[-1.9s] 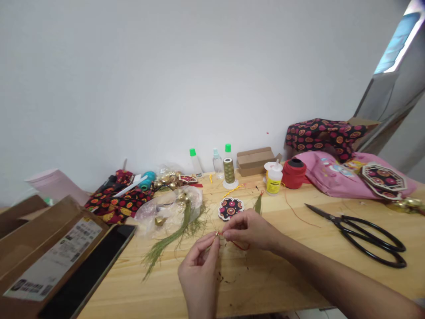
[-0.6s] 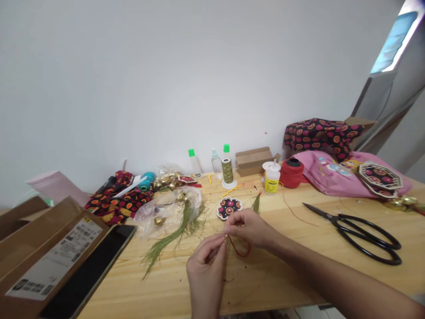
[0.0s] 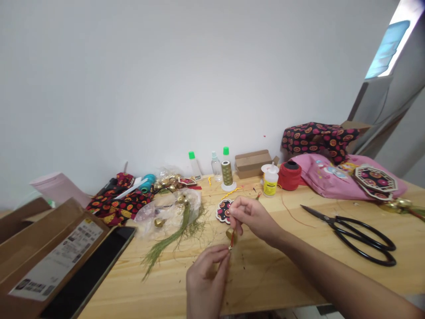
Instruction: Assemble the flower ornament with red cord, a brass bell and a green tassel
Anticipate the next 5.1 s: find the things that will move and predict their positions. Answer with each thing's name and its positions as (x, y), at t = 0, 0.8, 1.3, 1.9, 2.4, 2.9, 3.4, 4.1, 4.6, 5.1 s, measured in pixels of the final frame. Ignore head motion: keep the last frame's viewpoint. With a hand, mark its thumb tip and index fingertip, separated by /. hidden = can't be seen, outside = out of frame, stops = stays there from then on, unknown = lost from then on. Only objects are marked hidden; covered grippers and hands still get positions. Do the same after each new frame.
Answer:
flower ornament with red cord and brass bell: (229, 229) (229, 230) (228, 231) (227, 237) (228, 237) (228, 236) (227, 237) (230, 220) (227, 212) (227, 211)
black smartphone: (93, 273) (93, 273) (93, 273) (93, 273) (93, 273) (93, 273) (93, 273) (93, 273) (97, 265) (97, 260)
left hand: (226, 255)/(231, 257) (223, 248)/(231, 254) (231, 241)/(234, 248) (223, 253)/(227, 256) (230, 247)/(237, 252) (233, 250)/(234, 248) (221, 257)/(227, 255) (225, 215)/(227, 198) (132, 236)/(127, 227) unknown
right hand: (229, 209)/(233, 214) (244, 224)/(248, 230) (238, 210)/(242, 213) (244, 239)/(247, 243) (237, 246)/(240, 249) (247, 259)/(249, 263) (242, 262)/(243, 265) (237, 219)/(239, 222) (237, 210)/(238, 217) (238, 217)/(238, 224)

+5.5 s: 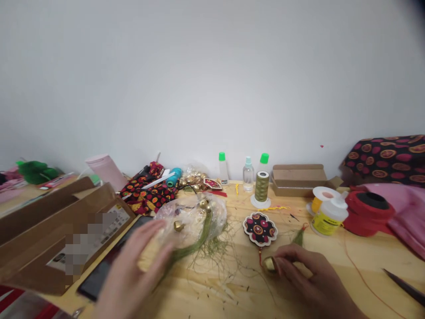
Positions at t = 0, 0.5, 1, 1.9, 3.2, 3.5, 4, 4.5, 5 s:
flower ornament with red cord and brass bell: (262, 245) (261, 228) (260, 230) (255, 229) (261, 242) (262, 242) (266, 242) (272, 240) (275, 242)
left hand: (171, 247)/(168, 227) (299, 273)/(298, 243) (296, 259)/(294, 230) (283, 247)/(295, 262) (267, 278)/(276, 266) (267, 275)/(272, 262) (269, 276)/(275, 270) (266, 249)/(279, 253) (267, 258)/(282, 250)
right hand: (279, 260)/(276, 269) (300, 239)/(298, 241) (290, 244)/(286, 246) (278, 245)/(270, 240) (290, 243)/(290, 251) (293, 240)/(289, 243) (297, 236)/(291, 242) (303, 235)/(296, 239) (304, 233)/(296, 236)

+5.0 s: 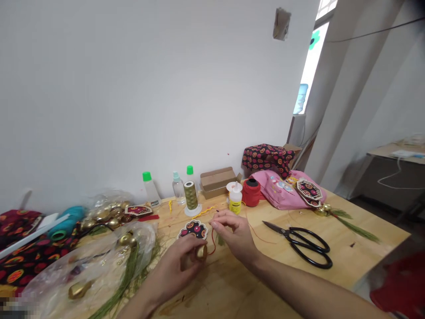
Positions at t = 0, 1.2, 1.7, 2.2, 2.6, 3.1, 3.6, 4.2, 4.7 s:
flower ornament with red cord and brass bell: (198, 242) (200, 239) (196, 235) (195, 238) (192, 240) (189, 238) (190, 239) (187, 240) (190, 243)
left hand: (196, 261)/(207, 246) (201, 255)/(206, 239) (193, 249)/(204, 237) (192, 252)/(204, 238) (192, 251)/(205, 242) (201, 257)/(208, 249) (199, 258)/(210, 250) (198, 258)/(209, 252) (194, 257)/(207, 253)
right hand: (213, 222)/(208, 227) (213, 221)/(209, 224) (211, 223)/(207, 226) (209, 227)/(206, 234) (212, 257)/(210, 265) (212, 263)/(209, 270) (212, 269)/(213, 277) (211, 267)/(211, 277) (217, 274)/(214, 282)

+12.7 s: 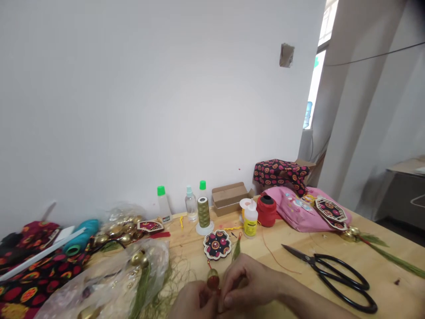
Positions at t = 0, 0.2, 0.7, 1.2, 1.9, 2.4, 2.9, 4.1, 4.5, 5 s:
flower ornament with red cord and brass bell: (214, 261) (215, 260) (215, 257) (219, 256) (219, 254) (220, 256) (217, 256) (216, 256) (218, 257) (221, 252)
right hand: (227, 306)/(220, 307) (229, 282)/(223, 286) (222, 307)/(216, 310) (219, 293)/(218, 302) (227, 281)/(223, 287) (231, 249)/(231, 262) (226, 251)/(230, 259) (235, 240)/(229, 242) (232, 245)/(227, 247) (232, 247)/(224, 251)

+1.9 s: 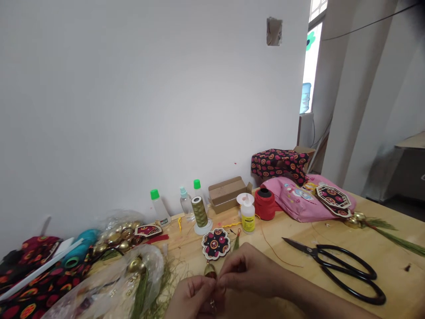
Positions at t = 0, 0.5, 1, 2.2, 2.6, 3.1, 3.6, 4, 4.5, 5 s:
flower ornament with red cord and brass bell: (213, 257) (213, 259) (212, 258) (211, 259) (212, 259) (216, 253) (218, 241) stops
left hand: (219, 276)/(220, 296) (216, 289)/(219, 292) (215, 281)/(213, 297) (211, 276)/(209, 287) (213, 271)/(207, 284) (216, 272)/(208, 290) (211, 270)/(213, 278) (206, 266)/(210, 271) (208, 268)/(213, 268) (211, 266)/(213, 259)
right hand: (219, 287)/(217, 291) (223, 252)/(225, 264) (220, 253)/(226, 260) (227, 242)/(224, 243) (225, 247)/(222, 248) (225, 249)/(219, 252) (203, 273)/(198, 266) (208, 263)/(201, 264) (209, 265)/(200, 265) (214, 264)/(211, 266)

